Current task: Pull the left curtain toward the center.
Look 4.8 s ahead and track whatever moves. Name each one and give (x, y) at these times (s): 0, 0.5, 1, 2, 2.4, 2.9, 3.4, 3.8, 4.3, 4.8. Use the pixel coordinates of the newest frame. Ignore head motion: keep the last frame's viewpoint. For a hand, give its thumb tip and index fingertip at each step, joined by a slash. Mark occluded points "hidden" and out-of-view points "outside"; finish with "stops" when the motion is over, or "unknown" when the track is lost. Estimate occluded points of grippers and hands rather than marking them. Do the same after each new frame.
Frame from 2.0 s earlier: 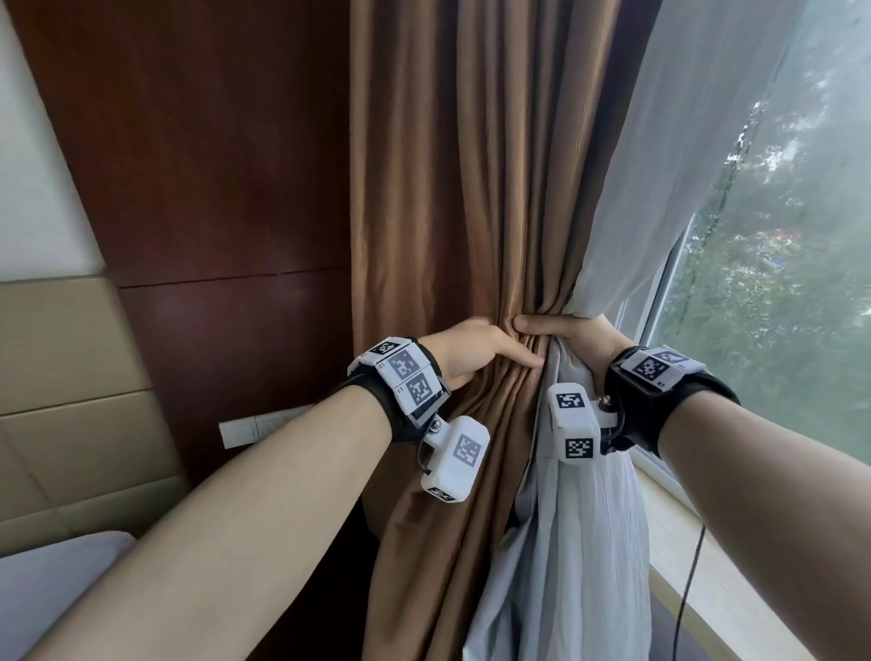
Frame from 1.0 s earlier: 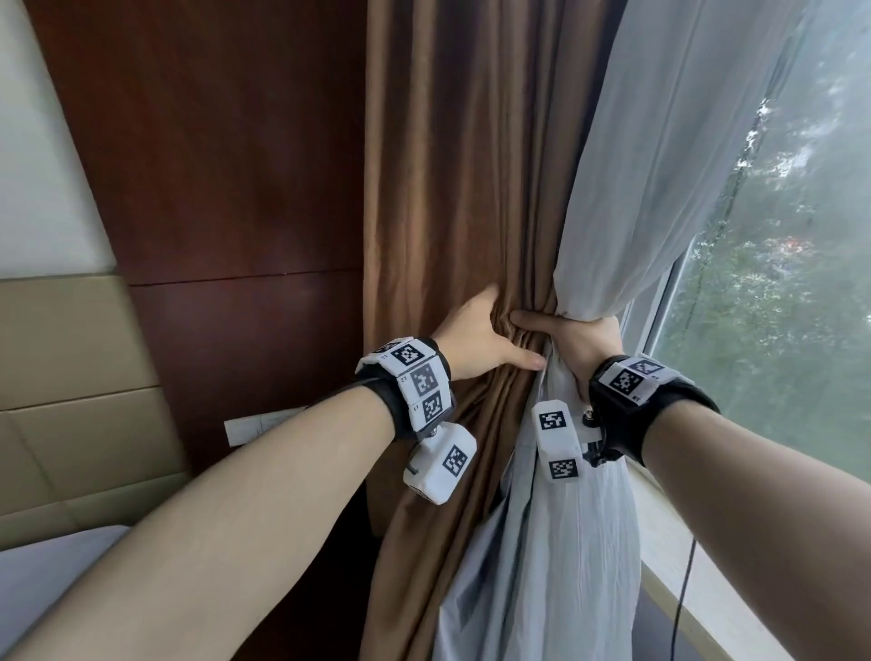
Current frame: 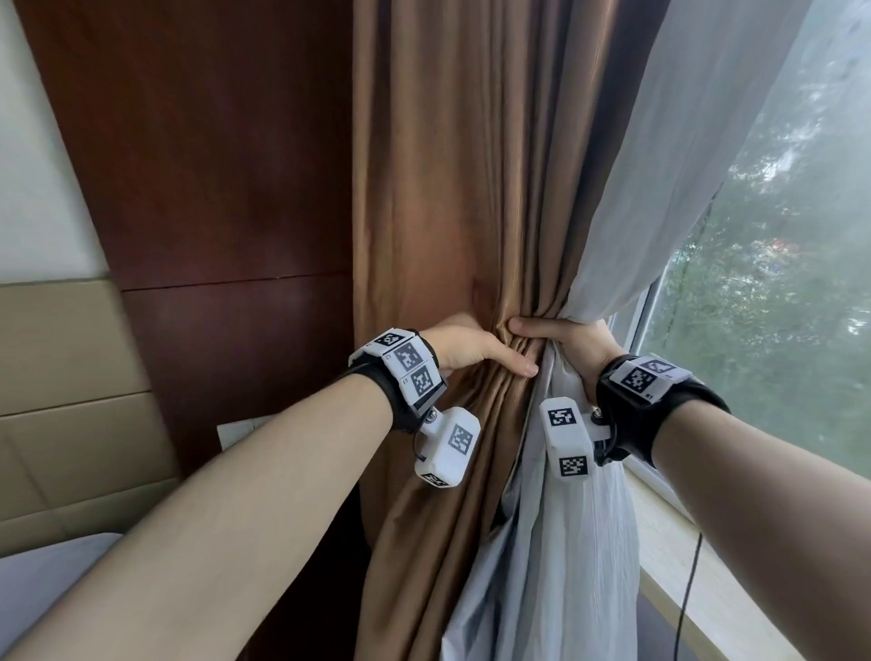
brown drape and white sheer curtain bunch: (535, 296) (518, 294) (513, 293) (522, 282) (528, 282) (513, 278) (512, 268) (517, 273) (522, 276) (509, 280)
left hand: (546, 379)/(511, 346) (507, 370)/(494, 327) (512, 369)/(492, 335) (516, 353)/(489, 299) (537, 354)/(506, 309) (514, 348)/(489, 292) (529, 317)/(524, 298) (474, 246)/(505, 267) (490, 250)/(525, 282) (470, 266)/(467, 295)
right hand: (508, 330)/(513, 306) (490, 322)/(505, 303) (482, 324)/(496, 305) (497, 307)/(514, 289) (502, 314)/(508, 288) (489, 310)/(502, 289) (515, 298)/(526, 303) (485, 304)/(502, 289) (495, 306)/(504, 288) (481, 311)/(497, 290)

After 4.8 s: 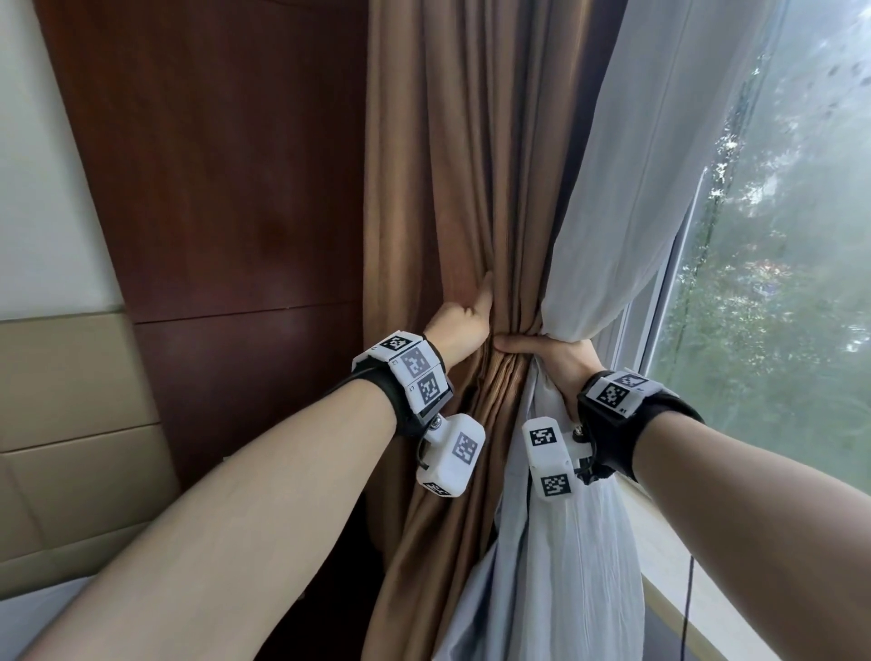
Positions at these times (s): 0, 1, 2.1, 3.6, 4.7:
brown drape and white sheer curtain bunch: (520, 311) (520, 314) (533, 313) (548, 321) (549, 319)
left hand: (481, 298)/(478, 326) (497, 288)/(493, 321) (520, 264)/(498, 302) (535, 272)/(513, 310) (546, 274)/(498, 300)
right hand: (494, 341)/(509, 321) (498, 338)/(519, 321) (510, 344)/(525, 325) (518, 344)/(526, 319) (521, 345)/(522, 322)

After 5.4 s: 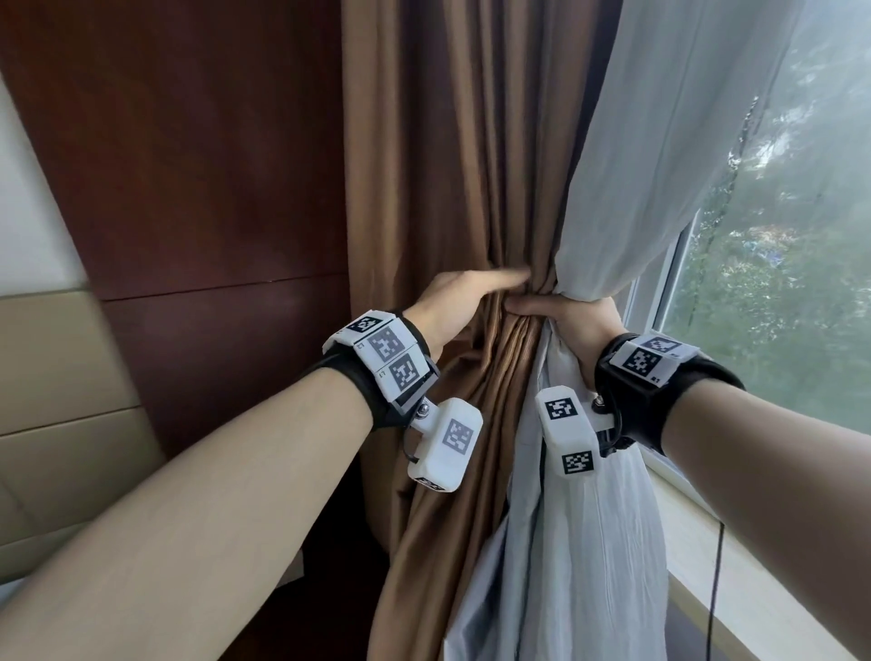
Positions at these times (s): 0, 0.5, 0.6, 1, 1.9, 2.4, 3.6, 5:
brown drape and white sheer curtain bunch: (538, 273) (523, 285) (524, 283) (525, 278) (516, 278) (508, 298) (516, 295) (517, 299)
left hand: (528, 273)/(511, 287) (529, 339)/(505, 301) (532, 339)/(511, 300) (537, 328)/(484, 282) (517, 340)/(495, 303) (532, 371)/(495, 297) (535, 369)/(514, 313) (521, 352)/(494, 311)
right hand: (504, 304)/(519, 283) (501, 313)/(493, 287) (499, 316)/(498, 287) (502, 306)/(509, 284) (490, 304)/(505, 282) (495, 338)/(480, 308) (499, 330)/(494, 303) (511, 333)/(493, 321)

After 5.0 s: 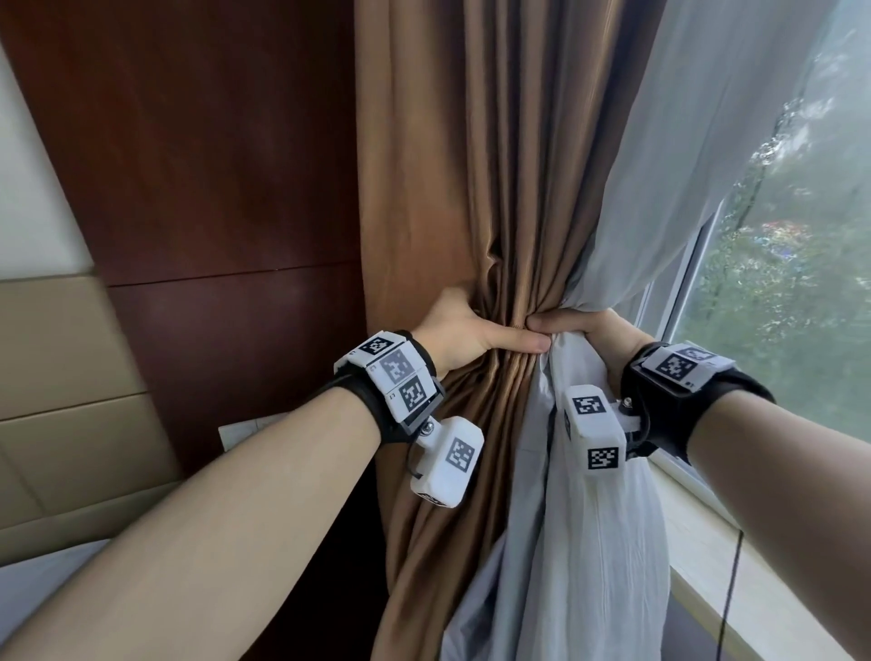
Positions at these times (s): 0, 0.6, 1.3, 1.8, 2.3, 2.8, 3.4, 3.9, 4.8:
left hand: (540, 348)/(511, 304) (541, 351)/(513, 315) (544, 344)/(505, 295) (538, 351)/(525, 313) (546, 349)/(518, 306) (556, 354)/(523, 311) (532, 354)/(535, 322) (564, 355)/(558, 317) (548, 330)/(552, 313)
right hand: (529, 327)/(510, 314) (527, 329)/(506, 317) (516, 318)/(512, 291) (511, 319)/(498, 292) (518, 322)/(508, 297) (528, 326)/(505, 305) (535, 335)/(516, 313) (517, 315)/(513, 287) (507, 322)/(505, 284)

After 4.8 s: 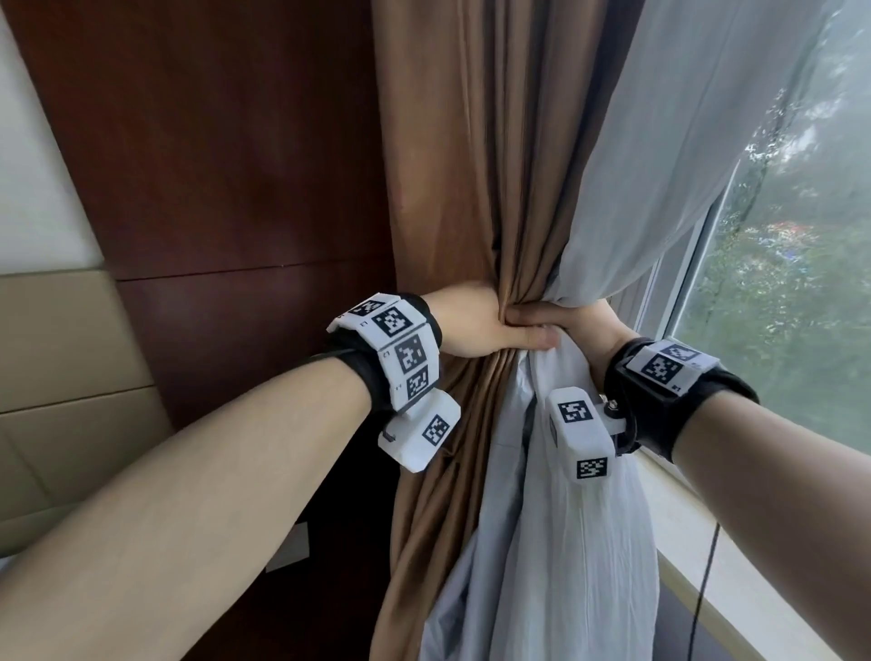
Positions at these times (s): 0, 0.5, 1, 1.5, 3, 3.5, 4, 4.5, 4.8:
brown drape and white sheer curtain bunch: (531, 282) (529, 283) (533, 278) (538, 281) (532, 283) (525, 284) (498, 276) (481, 264) (475, 252)
left hand: (549, 326)/(553, 310) (524, 356)/(525, 329) (531, 338)/(506, 297) (530, 344)/(512, 306) (531, 346)/(510, 288) (507, 352)/(515, 309) (486, 339)/(485, 291) (484, 308)/(469, 287) (477, 289)/(462, 268)
right hand: (509, 318)/(507, 281) (508, 327)/(501, 292) (517, 306)/(513, 282) (525, 316)/(506, 303) (521, 317)/(506, 288) (513, 322)/(498, 299) (482, 309)/(481, 282) (467, 290)/(480, 275) (466, 273)/(479, 261)

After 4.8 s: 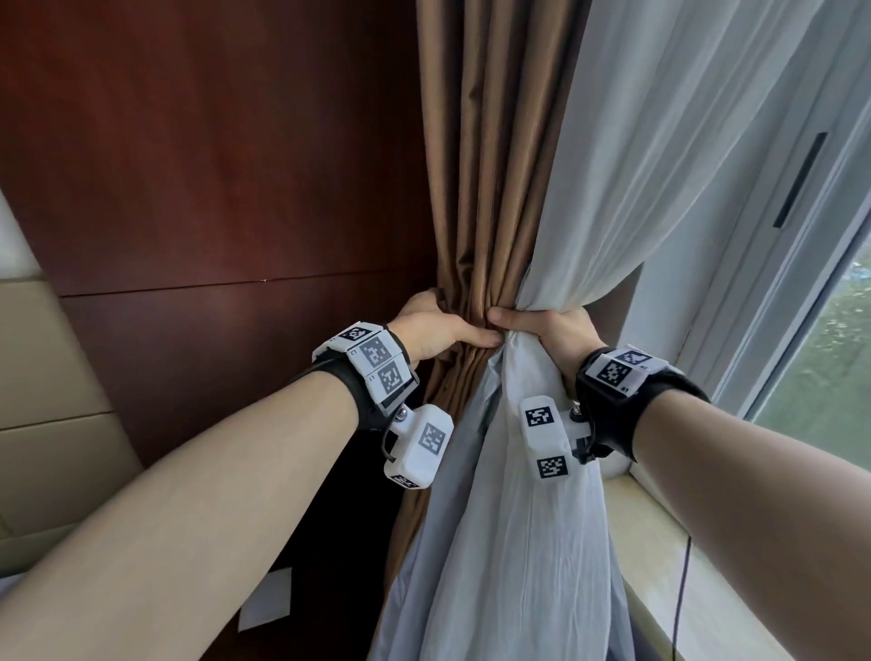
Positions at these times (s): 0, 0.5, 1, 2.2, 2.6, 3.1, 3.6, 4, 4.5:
brown drape and white sheer curtain bunch: (502, 288) (479, 272) (469, 267) (478, 280) (474, 277) (484, 280) (479, 277) (472, 278) (479, 281)
left hand: (503, 343)/(483, 306) (478, 319)/(463, 286) (460, 318)/(470, 291) (462, 334)/(475, 309) (463, 320)/(440, 267) (471, 335)/(465, 286) (467, 334)/(470, 288) (462, 326)/(452, 272) (462, 337)/(474, 301)
right hand: (488, 319)/(507, 298) (462, 296)/(481, 282) (444, 288)/(462, 273) (460, 306)/(462, 282) (452, 302)/(463, 286) (458, 306)/(473, 290) (449, 307)/(473, 290) (447, 306)/(466, 290) (462, 310)/(456, 292)

